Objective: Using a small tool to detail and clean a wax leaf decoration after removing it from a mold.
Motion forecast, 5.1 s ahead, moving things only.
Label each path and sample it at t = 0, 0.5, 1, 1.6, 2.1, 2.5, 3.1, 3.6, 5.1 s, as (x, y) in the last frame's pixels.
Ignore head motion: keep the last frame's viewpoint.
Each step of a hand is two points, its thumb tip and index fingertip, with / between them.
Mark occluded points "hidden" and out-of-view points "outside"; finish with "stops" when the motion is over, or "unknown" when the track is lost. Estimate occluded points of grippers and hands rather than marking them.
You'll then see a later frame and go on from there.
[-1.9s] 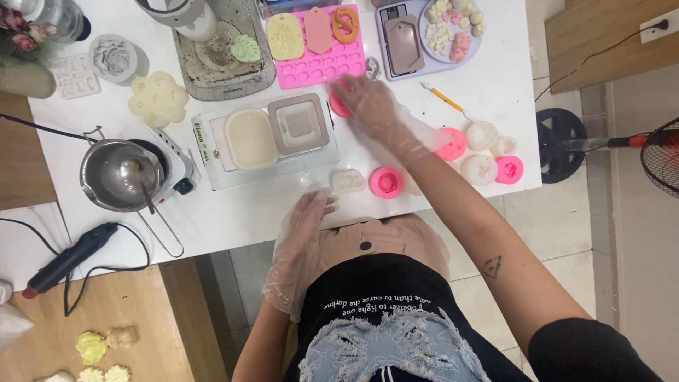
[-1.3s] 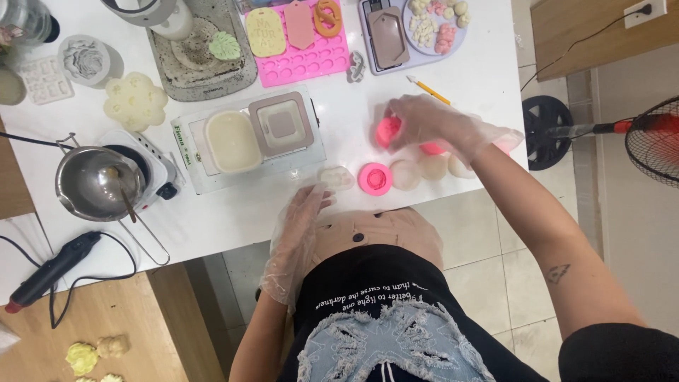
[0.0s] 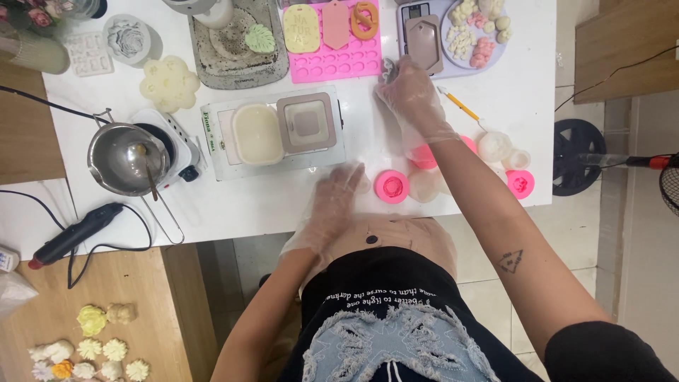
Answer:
small gray silicone mold: (388, 71) (477, 105) (506, 135) (408, 129) (403, 131) (398, 125) stops
translucent white oblong mold: (359, 180) (386, 160) (402, 149) (403, 155) (400, 156) stops
yellow carving tool: (460, 106) (460, 106) (460, 106) (460, 106) (460, 106) (458, 99) (382, 17) outside outside
taupe rectangular tag mold: (422, 45) (422, 45) (422, 45) (422, 45) (422, 45) (422, 45) (422, 45) (422, 45) (448, 120)
left hand: (350, 198)/(359, 167) (395, 173)/(373, 143) (402, 160)/(405, 148) (393, 150)/(394, 142) (401, 148)/(383, 124) (398, 149)/(383, 123) (393, 177)/(371, 146) (363, 171)/(344, 136) (349, 190)/(350, 160)
right hand: (383, 81)/(400, 71) (461, 125)/(480, 110) (493, 153)/(508, 139) (413, 133)/(411, 116) (419, 127)/(414, 118) (471, 116)/(474, 106) (401, 34)/(402, 31) outside (466, 132)/(469, 128)

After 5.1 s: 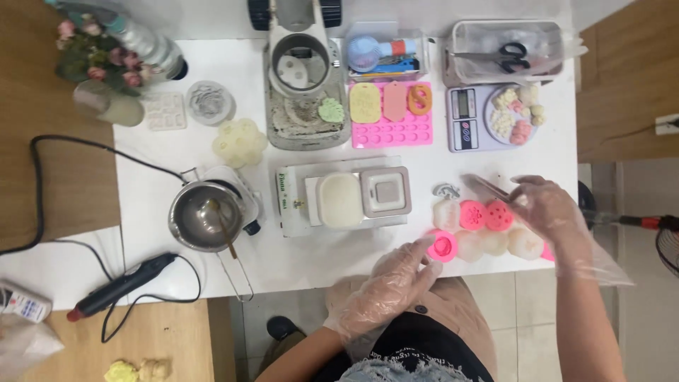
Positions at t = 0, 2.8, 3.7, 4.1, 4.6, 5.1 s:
gray round rose mold: (209, 103) (209, 103) (175, 97) (190, 88) (420, 230) (486, 164)
left hand: (434, 266)/(432, 236) outside (8, 371)/(31, 348) (43, 335)/(61, 311) (159, 275)/(159, 255) (291, 258)/(281, 246)
right hand: (512, 203)/(514, 199) outside (160, 130)/(160, 79) (159, 114)/(186, 71) (426, 238)/(438, 221) (464, 176)/(504, 150)

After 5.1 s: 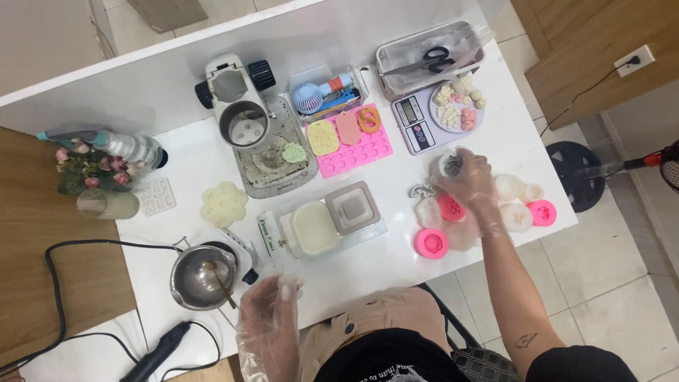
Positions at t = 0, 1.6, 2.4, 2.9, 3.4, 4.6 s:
gray round rose mold: (451, 167) (445, 183) stops
white square multi-cavity mold: (156, 196) (164, 184) (55, 273) (81, 318) hidden (462, 232)
white round mold with small holes: (246, 132) (246, 132) (246, 132) (251, 144) (322, 235) (476, 174)
left hand: (286, 288)/(278, 281) (176, 188)/(155, 192) (63, 269)/(58, 260) (84, 329)/(80, 319) unknown
right hand: (433, 182)/(461, 151) (399, 185)/(410, 174) (232, 170)/(238, 123) (232, 159)/(245, 134) (323, 230)/(290, 227) (487, 194)/(487, 155)

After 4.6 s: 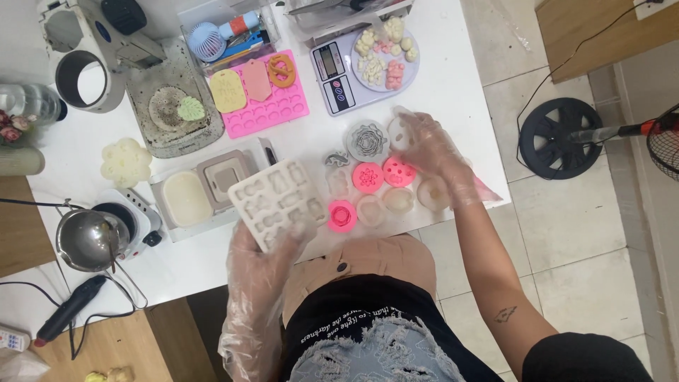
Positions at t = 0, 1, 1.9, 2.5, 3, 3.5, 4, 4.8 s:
white square multi-cavity mold: (278, 204) (432, 140) (326, 138) (317, 143) (310, 107) (496, 179) (476, 199) (521, 175)
pale yellow flower-shaped mold: (126, 162) (126, 162) (126, 162) (126, 162) (126, 162) (126, 162) (109, 160) (264, 124)
left hand: (296, 223)/(286, 200) (393, 235)/(375, 211) (317, 233)/(309, 220) (173, 271)/(191, 247) (66, 167)/(36, 145) (112, 173)/(104, 162) (113, 174)/(114, 161) unknown
right hand: (394, 157)/(399, 111) (440, 140)/(438, 122) (328, 125)/(329, 119) (317, 130)/(321, 118) (332, 113)/(330, 95) (492, 199)/(499, 182) (477, 216)/(481, 207) (514, 191)/(526, 182)

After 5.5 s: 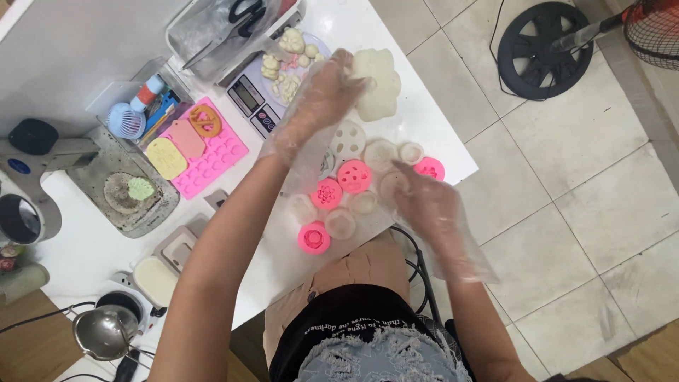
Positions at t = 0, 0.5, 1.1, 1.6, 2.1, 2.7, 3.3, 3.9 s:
white square multi-cavity mold: hidden hidden hidden hidden (408, 168) (370, 174) (364, 178) (350, 178)
pale yellow flower-shaped mold: (373, 84) (348, 88) (399, 101) (403, 117) (384, 120) stops
left hand: (366, 82)/(350, 67) (340, 85)/(327, 73) (389, 97)/(387, 80) (379, 116)/(387, 92) (269, 152)/(272, 141) (281, 187)/(284, 178) (284, 186)/(282, 177) (280, 182)/(274, 177)
right hand: (399, 185)/(402, 168) (391, 169)/(394, 170) (390, 171)/(402, 155) (411, 180)/(420, 169) (411, 156)/(406, 150) (364, 190)/(370, 177) (357, 200)/(365, 187) (339, 204)/(348, 190)

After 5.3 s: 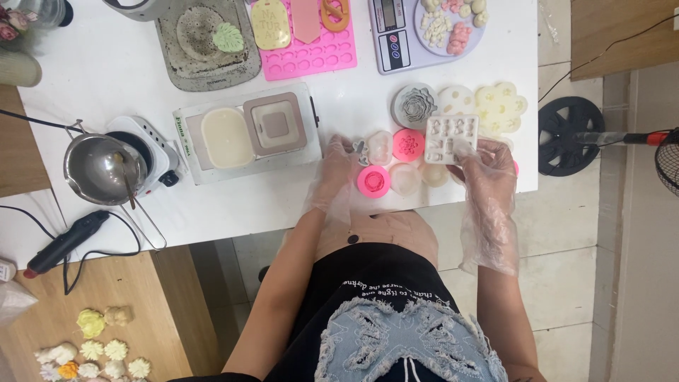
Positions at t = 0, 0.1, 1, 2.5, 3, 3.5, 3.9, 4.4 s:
white square multi-cavity mold: (451, 139) (447, 137) (371, 111) stops
left hand: (357, 151)/(349, 145) (356, 152)/(350, 148) (358, 150)/(354, 139) (358, 156)/(344, 133) (360, 164)/(342, 143) (458, 183)/(438, 159) (502, 204)/(481, 202) (447, 209)/(435, 201)
right hand: (462, 151)/(473, 144) (457, 149)/(467, 141) (385, 123)/(380, 114) (404, 70)/(402, 58) outside (552, 61)/(559, 50) (485, 43)/(482, 27) (506, 53)/(491, 38)

